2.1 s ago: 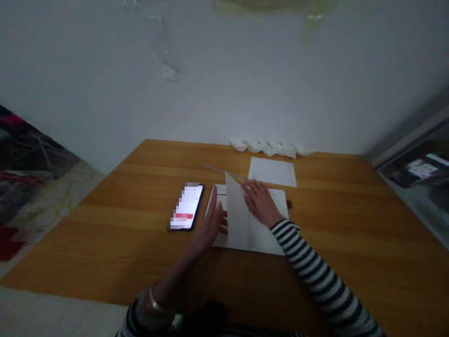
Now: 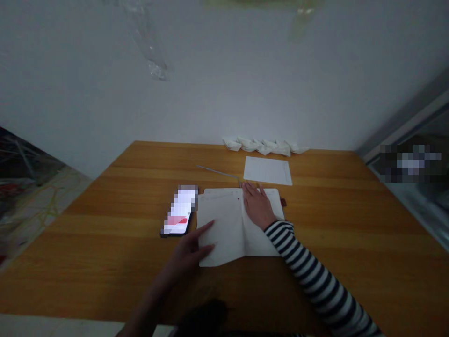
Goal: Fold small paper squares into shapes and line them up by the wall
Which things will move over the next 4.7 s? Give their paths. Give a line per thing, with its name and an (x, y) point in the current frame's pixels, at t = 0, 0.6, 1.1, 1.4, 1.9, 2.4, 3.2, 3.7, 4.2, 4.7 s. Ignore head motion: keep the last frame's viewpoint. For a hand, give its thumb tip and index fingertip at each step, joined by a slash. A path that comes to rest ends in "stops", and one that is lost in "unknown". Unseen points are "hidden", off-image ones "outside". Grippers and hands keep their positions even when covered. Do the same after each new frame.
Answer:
white notebook page: (220, 227) (222, 229) (219, 229) (216, 232) (216, 232) (186, 221) (249, 178) (266, 173) stops
left hand: (215, 244)/(212, 222) (217, 248)/(210, 217) (207, 249)/(211, 231) (203, 252)/(206, 237) (216, 253)/(202, 219) (184, 237)/(161, 206) (262, 196)/(274, 201) (257, 193)/(273, 191) (250, 176)/(255, 173) (266, 255)/(262, 228)
right hand: (244, 196)/(241, 185) (245, 195)/(242, 184) (245, 195)/(242, 184) (245, 195)/(242, 184) (245, 195)/(242, 184) (245, 194)/(241, 184) (278, 172)/(276, 166) (282, 174)/(286, 163) (289, 176)/(289, 171) (293, 172)/(289, 170)

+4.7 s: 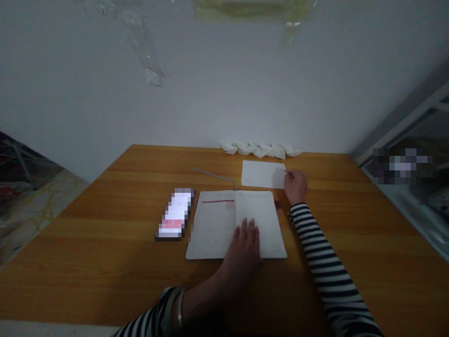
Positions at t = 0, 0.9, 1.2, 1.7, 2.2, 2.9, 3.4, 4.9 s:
white notebook page: (261, 219) (261, 219) (261, 219) (254, 218) (253, 220) (216, 224) (225, 216) (207, 233)
left hand: (261, 258)/(258, 231) (247, 249)/(255, 234) (260, 250)/(255, 226) (256, 201)/(256, 216) (253, 203)/(252, 215) (208, 202)/(205, 212) (211, 180)/(205, 179) (208, 248)/(208, 231)
right hand: (288, 175)/(284, 173) (268, 185)/(262, 183) (268, 185)/(264, 184) (261, 209)/(246, 199) (264, 205)/(256, 190) (243, 194)/(235, 187) (238, 201)/(232, 192) (240, 201)/(235, 190)

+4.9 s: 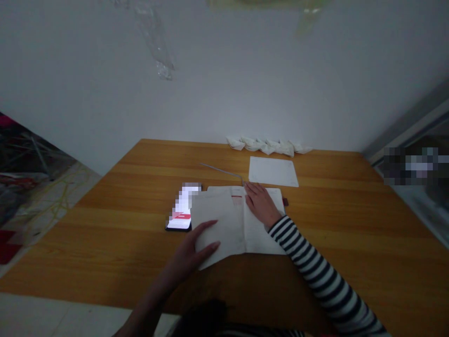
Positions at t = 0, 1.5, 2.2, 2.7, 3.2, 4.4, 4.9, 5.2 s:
white notebook page: (217, 226) (274, 170) stops
white notebook page: hidden (268, 217) (268, 217) (261, 217) (251, 217) (219, 228) (217, 222) (174, 192)
left hand: (217, 240)/(216, 224) (251, 179)/(263, 172) (264, 245)/(264, 226) (271, 242)/(267, 224) (253, 202)/(251, 219) (207, 210)/(203, 228) (211, 233)/(196, 210) (179, 206)/(168, 189)
right hand: (247, 196)/(242, 186) (292, 176)/(296, 171) (283, 182)/(276, 180) unknown

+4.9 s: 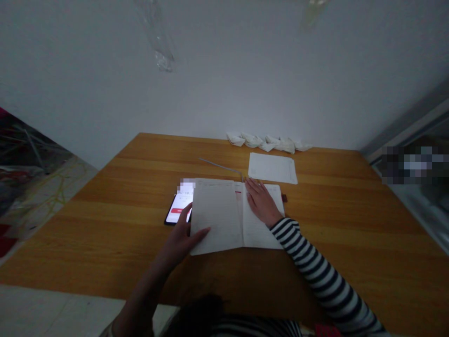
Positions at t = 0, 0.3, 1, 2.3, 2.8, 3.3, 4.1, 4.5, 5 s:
white notebook page: (217, 215) (173, 185) (277, 167) (279, 168) (279, 168) (279, 168) (279, 168) hidden hidden
white notebook page: hidden hidden (273, 218) (273, 218) (237, 205) (221, 215) (259, 146) (275, 165) (274, 166)
left hand: (210, 227)/(196, 205) (179, 200)/(167, 183) (252, 177)/(262, 173) (254, 247)/(259, 226) (232, 189)/(217, 179) (214, 206)/(199, 190) (256, 160)/(269, 153) (277, 175)/(282, 170) (261, 248)/(265, 212)
right hand: (249, 195)/(243, 182) (249, 192)/(243, 182) (249, 192)/(244, 183) (278, 179)/(270, 177) (256, 204)/(235, 196) (250, 200)/(245, 186) (249, 199)/(245, 186) (255, 193)/(254, 183) (269, 187)/(263, 179)

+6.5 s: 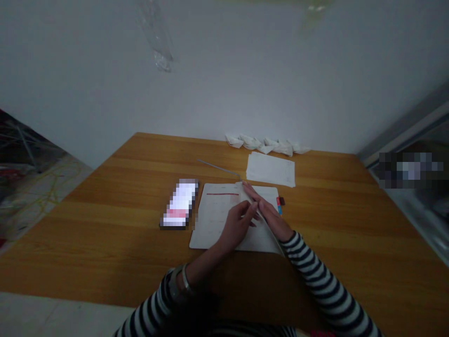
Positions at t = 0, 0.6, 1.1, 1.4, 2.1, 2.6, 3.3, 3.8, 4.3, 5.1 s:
white notebook page: (260, 214) (265, 211) (256, 205) (253, 201) (220, 216) (216, 220) (262, 153) (272, 169) stops
white notebook page: hidden hidden hidden hidden hidden hidden hidden hidden (265, 216) (252, 199)
left hand: (259, 204)/(257, 215) (255, 199)/(256, 208) (258, 199)/(258, 210) (258, 201)/(257, 211) (203, 202)/(202, 205) (200, 210)/(194, 202) (255, 167)/(267, 160) (272, 179)/(273, 171) (257, 262)/(264, 229) (244, 222)/(241, 229)
right hand: (258, 201)/(243, 186) (269, 194)/(262, 172) (265, 197)/(247, 182) (263, 197)/(250, 179) (241, 199)/(237, 187) (242, 199)/(240, 184) (242, 198)/(239, 187) (242, 200)/(238, 192) (273, 181)/(269, 176) (288, 179)/(282, 174)

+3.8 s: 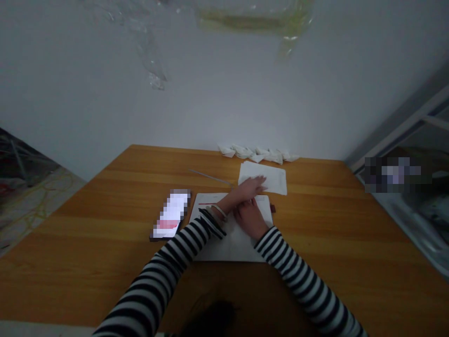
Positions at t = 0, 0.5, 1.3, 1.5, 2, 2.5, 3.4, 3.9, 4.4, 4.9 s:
white notebook page: hidden (257, 225) (242, 208) (214, 219) (211, 225) (209, 231) (262, 179) stops
left hand: (264, 187)/(265, 180) (250, 273)/(256, 238) (234, 232)/(232, 240) (209, 237)/(202, 229) (208, 211)/(201, 202) (198, 218)/(195, 206) (261, 182)/(267, 176) (255, 242)/(255, 217) (243, 258)/(249, 238) (242, 255)/(249, 233)
right hand: (235, 209)/(231, 201) (264, 190)/(261, 185) (278, 187)/(273, 182) (252, 200)/(246, 193) (234, 219)/(228, 205) (234, 217)/(230, 201) (234, 217)/(229, 206) (259, 200)/(254, 191) (263, 196)/(257, 189) unknown

